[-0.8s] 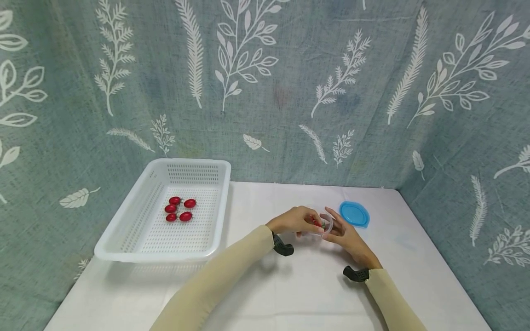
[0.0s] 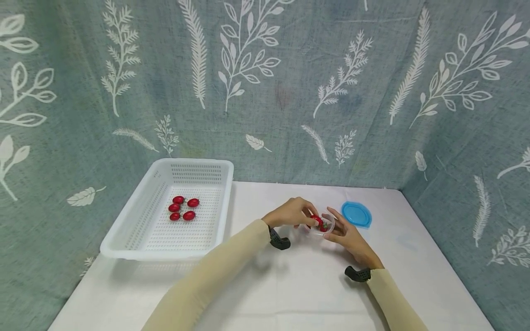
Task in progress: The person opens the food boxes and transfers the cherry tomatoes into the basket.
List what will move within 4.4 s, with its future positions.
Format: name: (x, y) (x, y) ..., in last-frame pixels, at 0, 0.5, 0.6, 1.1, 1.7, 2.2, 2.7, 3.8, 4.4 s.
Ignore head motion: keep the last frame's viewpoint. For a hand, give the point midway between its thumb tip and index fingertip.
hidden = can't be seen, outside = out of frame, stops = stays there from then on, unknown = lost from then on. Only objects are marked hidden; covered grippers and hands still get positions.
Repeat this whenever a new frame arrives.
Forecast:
red cherry tomato: (316, 220) (311, 213) (311, 213) (303, 205) (285, 196) (266, 187) (246, 180) (210, 192) (205, 201)
left hand: (308, 221) (304, 215) (303, 214) (295, 207) (278, 198) (258, 189) (238, 182) (202, 194) (197, 203)

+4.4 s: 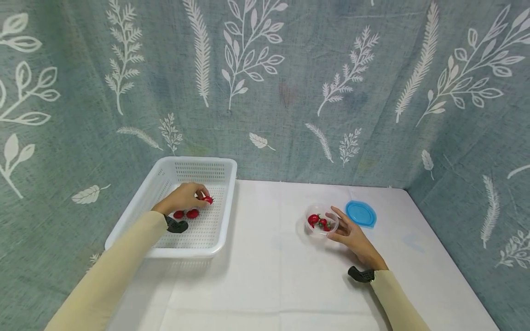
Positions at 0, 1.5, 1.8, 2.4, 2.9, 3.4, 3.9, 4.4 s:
left hand: (200, 201) (275, 194) (289, 199) (303, 212) (309, 217) (309, 222) (312, 226) (312, 228)

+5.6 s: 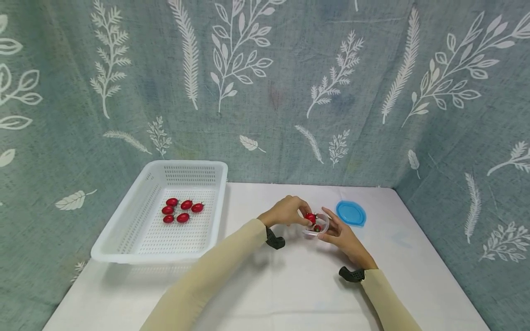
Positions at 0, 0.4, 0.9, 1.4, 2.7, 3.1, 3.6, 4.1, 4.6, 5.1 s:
red cherry tomato: (311, 218) (303, 211) (293, 203) (276, 197) (220, 193) (202, 202) (191, 212) (187, 218) (192, 248) (192, 248)
left hand: (301, 220) (294, 214) (285, 206) (268, 200) (216, 194) (201, 202) (189, 211) (185, 217) (185, 214) (208, 199)

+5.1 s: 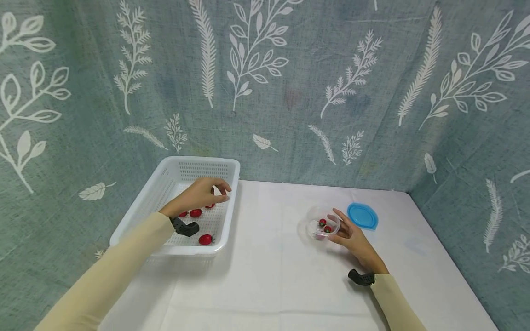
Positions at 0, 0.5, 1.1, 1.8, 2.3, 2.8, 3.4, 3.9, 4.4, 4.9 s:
red cherry tomato: (327, 229) (327, 229) (327, 229) (327, 229) (327, 229) (328, 227) (327, 228) (326, 226) (324, 226) (321, 215)
left hand: (220, 196) (247, 190) (279, 198) (307, 219) (315, 227) (314, 229) (316, 229) (317, 229) (316, 228) (311, 218)

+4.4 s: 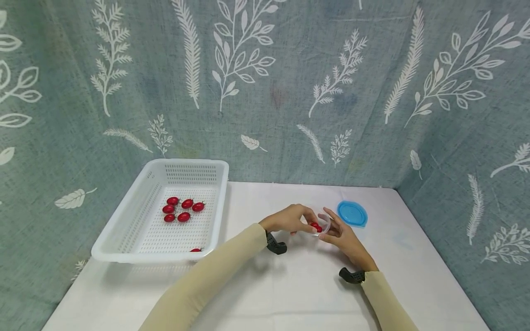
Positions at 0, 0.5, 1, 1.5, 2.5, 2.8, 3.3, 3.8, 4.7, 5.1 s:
red cherry tomato: (315, 225) (311, 215) (305, 212) (286, 208) (247, 195) (232, 193) (212, 194) (199, 199) (193, 210) (195, 212)
left hand: (307, 228) (301, 219) (297, 216) (277, 212) (239, 198) (223, 196) (202, 195) (191, 201) (185, 211) (188, 203)

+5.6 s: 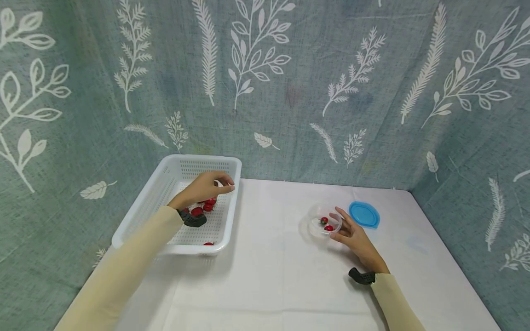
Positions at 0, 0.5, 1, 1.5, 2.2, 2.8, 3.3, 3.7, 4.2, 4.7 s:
left hand: (224, 187) (255, 190) (287, 197) (312, 213) (318, 220) (318, 227) (315, 225) (313, 226) stops

